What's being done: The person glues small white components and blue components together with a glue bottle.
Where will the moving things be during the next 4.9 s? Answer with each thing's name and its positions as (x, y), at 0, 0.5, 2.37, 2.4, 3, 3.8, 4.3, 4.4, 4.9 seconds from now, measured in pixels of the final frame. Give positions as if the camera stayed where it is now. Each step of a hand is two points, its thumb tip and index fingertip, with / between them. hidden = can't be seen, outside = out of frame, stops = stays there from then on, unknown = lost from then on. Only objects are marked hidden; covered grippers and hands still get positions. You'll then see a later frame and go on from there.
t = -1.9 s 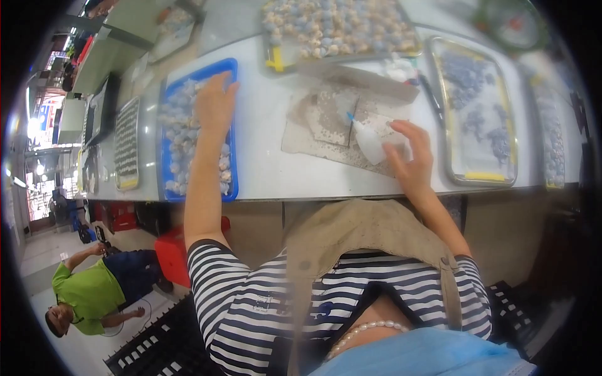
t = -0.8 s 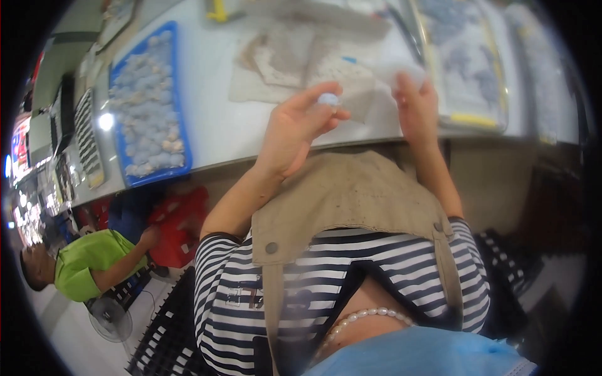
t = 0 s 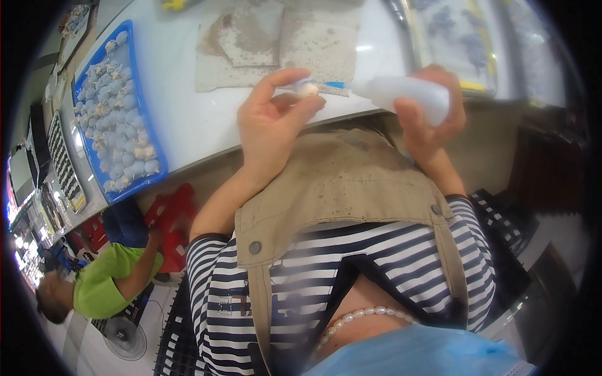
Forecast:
white glue bottle with blue tip: (406, 97) (395, 101) (318, 41) stops
small white and blue component: (306, 88) (305, 90) (317, 86) (319, 86) (347, 74) (322, 77) (328, 82) (328, 82) (347, 91)
small blue component: hidden hidden hidden hidden (348, 89) (322, 83) (327, 86) (326, 86) (345, 96)
left hand: (317, 101)/(305, 73) (319, 104)/(305, 75) (299, 89)/(310, 65) (304, 89)/(313, 66) (352, 99)/(346, 58) (330, 96)/(323, 66) (331, 94)/(328, 71) (330, 96)/(329, 72) (344, 109)/(346, 73)
right hand: (389, 100)/(416, 77) (368, 104)/(400, 82) (431, 27)/(434, 21) (441, 29)/(444, 24) (363, 91)/(349, 85) (348, 92)/(344, 82) (354, 94)/(353, 84) (356, 92)/(352, 84) (355, 107)/(333, 57)

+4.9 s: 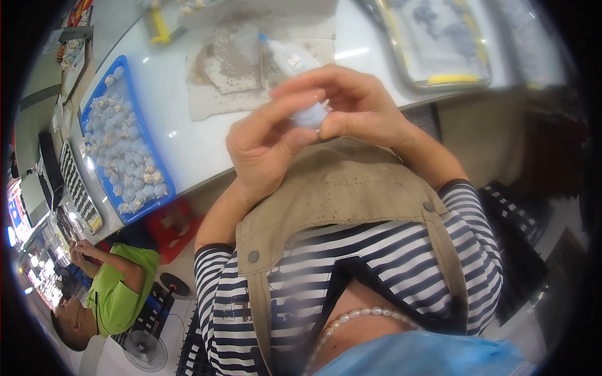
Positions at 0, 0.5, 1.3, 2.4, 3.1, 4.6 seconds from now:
white glue bottle with blue tip: (293, 60) (293, 60) (293, 60) (307, 46) (327, 24) (355, 106)
small white and blue component: (309, 112) (302, 109) (209, 89) hidden hidden hidden
small blue component: (309, 118) (301, 114) (211, 90) hidden hidden hidden
small white and blue component: hidden hidden hidden (184, 2) (175, 118) (281, 109)
left hand: (309, 129)/(307, 95) (307, 129)/(306, 100) (217, 92)/(200, 75) (188, 8)/(182, 2) (184, 119)/(171, 107) (293, 120)/(278, 93)
right hand: (318, 126)/(292, 82) (317, 120)/(285, 85) (323, 85)/(317, 63) (321, 63)/(314, 34) (328, 35)/(330, 19) (335, 112)/(360, 89)

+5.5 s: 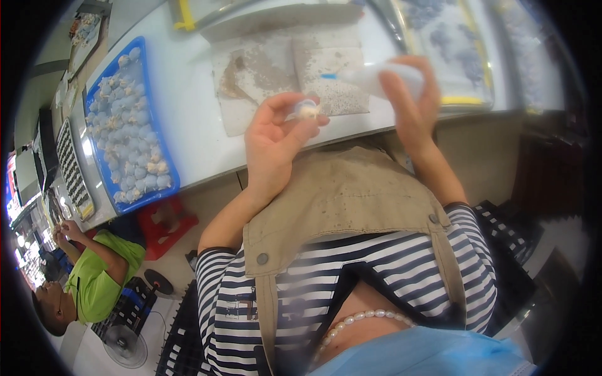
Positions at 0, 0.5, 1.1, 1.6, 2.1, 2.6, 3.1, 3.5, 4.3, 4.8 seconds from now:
white glue bottle with blue tip: (384, 80) (320, 74) stops
small white and blue component: (307, 110) (314, 114) (325, 99) (310, 103) (321, 108) (337, 117) (328, 122) (326, 116) (273, 77) hidden
small blue component: hidden hidden (379, 76) (311, 109) (321, 112) (338, 123) (326, 127) (324, 121) (275, 79) hidden
left hand: (312, 122)/(300, 95) (320, 130)/(311, 100) (339, 122)/(324, 83) (321, 121)/(309, 87) (330, 123)/(321, 93) (342, 136)/(340, 103) (330, 142)/(328, 113) (328, 138)/(323, 107) (274, 87)/(270, 65) (186, 0)/outside
right hand: (377, 76)/(387, 69) (430, 37)/(431, 35) (390, 82)/(383, 78) (334, 122)/(335, 101) (347, 120)/(343, 110) (352, 127)/(355, 86) (336, 142)/(314, 106) (342, 126)/(307, 92) (340, 99)/(331, 69) (333, 88)/(341, 51)

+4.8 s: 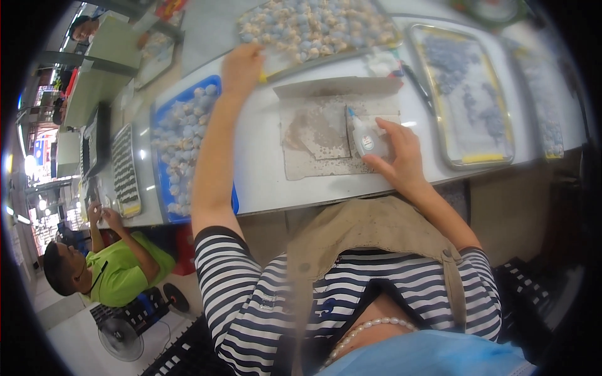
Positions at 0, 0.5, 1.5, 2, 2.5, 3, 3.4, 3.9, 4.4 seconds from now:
white glue bottle with blue tip: (365, 137) (387, 132) (411, 166) (402, 181) (410, 174) (409, 168) (375, 130) stops
small white and blue component: hidden hidden (354, 166) (348, 170) (352, 169) (350, 167) (349, 183) (371, 174) (377, 163)
left hand: (262, 56)/(262, 49) (276, 54)/(272, 43) (358, 173)/(356, 153) (356, 180)/(352, 159) (356, 177)/(354, 158) (352, 175)/(350, 157) (341, 186)/(354, 163) (367, 176)/(372, 161) (383, 180)/(378, 147)
right hand: (374, 152)/(382, 123) (388, 144)/(393, 124) (402, 168)/(417, 153) (387, 183)/(407, 172) (396, 175)/(414, 165) (398, 167)/(414, 158) (386, 132)/(390, 126) (470, 119)/(476, 114) (401, 177)/(395, 172)

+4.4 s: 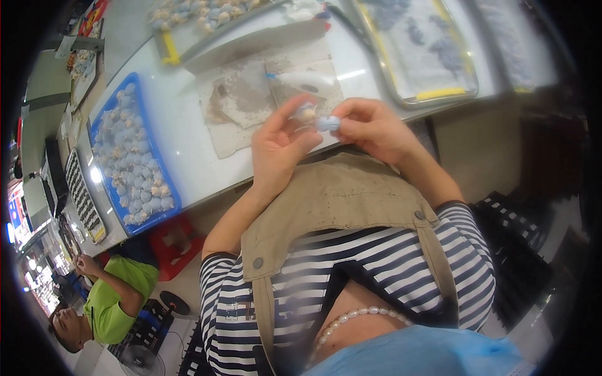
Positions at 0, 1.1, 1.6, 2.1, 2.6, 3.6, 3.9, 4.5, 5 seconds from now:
white glue bottle with blue tip: (306, 82) (306, 82) (306, 82) (306, 82) (306, 82) (306, 82) (306, 82) (306, 82) (336, 69)
small white and blue component: (306, 113) (311, 117) (301, 124) (303, 121) (321, 124) (302, 115) hidden hidden hidden
small blue component: (327, 123) (310, 124) (300, 127) (302, 126) (319, 129) (301, 118) hidden hidden hidden
left hand: (317, 132)/(304, 95) (323, 134)/(310, 103) (308, 135)/(304, 113) (309, 136)/(304, 110) (325, 139)/(322, 114) (295, 129)/(297, 105) (145, 116)/(136, 104) (187, 16)/(187, 8) (256, 106)/(258, 91)
right hand: (340, 124)/(332, 120) (333, 128)/(331, 116) (327, 127)/(322, 121) (319, 131)/(295, 103) (335, 128)/(308, 102) (310, 117)/(290, 93) (321, 83)/(319, 73) (321, 70)/(324, 46) (334, 79)/(339, 70)

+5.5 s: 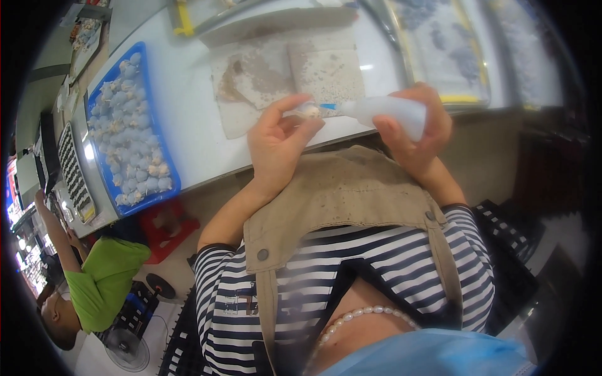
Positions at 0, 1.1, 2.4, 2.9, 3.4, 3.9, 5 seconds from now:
white glue bottle with blue tip: (388, 114) (393, 105) (336, 52) stops
small white and blue component: (309, 111) (311, 108) (327, 103) (318, 101) (326, 101) (332, 104) (347, 121)
small blue component: hidden hidden (403, 40) (328, 111) (326, 107) (332, 107) (344, 127)
left hand: (318, 124)/(305, 97) (316, 119)/(304, 97) (337, 120)/(328, 90) (333, 124)/(323, 89) (333, 118)/(326, 89) (337, 116)/(334, 94) (351, 137)/(348, 106)
right hand: (379, 115)/(397, 94) (373, 109)/(395, 94) (411, 47)/(404, 31) (344, 113)/(343, 109) (344, 111)/(350, 95) (356, 115)/(354, 107) (355, 136)/(332, 99)

